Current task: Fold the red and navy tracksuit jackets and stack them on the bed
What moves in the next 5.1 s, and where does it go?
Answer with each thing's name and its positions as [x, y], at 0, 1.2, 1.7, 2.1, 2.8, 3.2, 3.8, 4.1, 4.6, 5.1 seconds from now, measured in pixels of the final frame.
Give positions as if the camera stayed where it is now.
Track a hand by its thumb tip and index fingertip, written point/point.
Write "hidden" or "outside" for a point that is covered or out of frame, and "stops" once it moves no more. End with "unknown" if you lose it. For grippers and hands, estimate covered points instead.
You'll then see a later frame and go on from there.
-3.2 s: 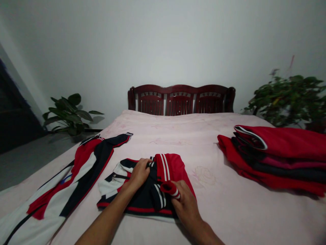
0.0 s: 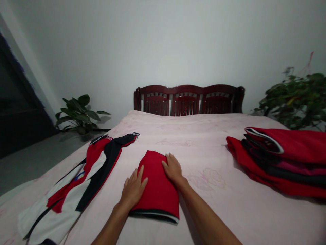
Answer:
red and navy tracksuit jacket: [155, 186] [270, 112] [276, 119] [287, 133] stops
red, navy and white tracksuit jacket with badge: [81, 177] [81, 177] [81, 177] [81, 177] [82, 175] [121, 174] [165, 173] [165, 173] [158, 175] [159, 181]
right hand: [162, 161]/[165, 154] [299, 107]/[295, 102] unknown

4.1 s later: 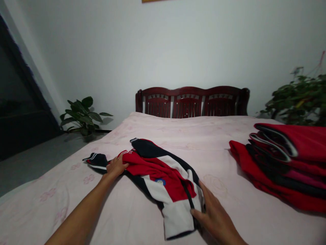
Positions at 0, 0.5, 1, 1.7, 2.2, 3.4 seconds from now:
red, navy and white tracksuit jacket with badge: [160, 178] [149, 183] [154, 188] [186, 195] [180, 192] [169, 190]
right hand: [195, 208]/[198, 180] [189, 235]/[169, 212] [158, 162]/[161, 159] [214, 201]/[203, 197] [221, 184]/[207, 174] [238, 134]/[235, 121]

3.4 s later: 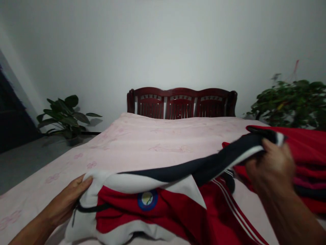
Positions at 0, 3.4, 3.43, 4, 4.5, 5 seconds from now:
red, navy and white tracksuit jacket with badge: [166, 204] [173, 189] [173, 189] [171, 201] [171, 204] [168, 202]
left hand: [98, 176]/[105, 172] [121, 178]/[118, 168] [122, 177]/[119, 170] [94, 216]/[95, 219] [113, 203]/[117, 203] [98, 207]/[103, 203]
right hand: [236, 138]/[232, 124] [213, 209]/[213, 199] [213, 207]/[214, 201] [233, 215]/[259, 235] [253, 231]/[243, 221] [251, 227]/[257, 237]

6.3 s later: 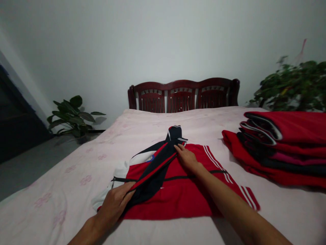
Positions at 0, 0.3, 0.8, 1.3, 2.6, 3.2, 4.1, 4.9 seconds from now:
left hand: [135, 190]/[140, 185] [131, 199]/[139, 193] [107, 206]/[112, 205] [98, 214]/[106, 214] [145, 191]/[146, 179] [145, 190]/[145, 179] stops
right hand: [180, 155]/[175, 146] [183, 145]/[178, 143] [243, 200]/[239, 200] [262, 222]/[244, 211] [214, 185]/[211, 176] stops

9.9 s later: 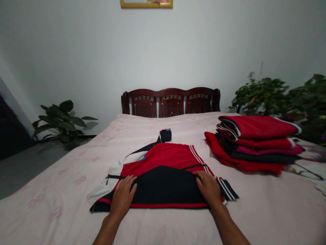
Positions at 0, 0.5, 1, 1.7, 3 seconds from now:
red, navy and white tracksuit jacket with badge: [162, 176] [162, 176] [162, 176] [162, 176] [159, 170]
left hand: [135, 184]/[137, 177] [135, 184]/[137, 177] [135, 184]/[137, 177] [124, 183]/[128, 179] unknown
right hand: [198, 177]/[193, 174] [198, 177]/[193, 174] [198, 177]/[193, 174] [198, 178]/[193, 176] [176, 147]/[174, 145]

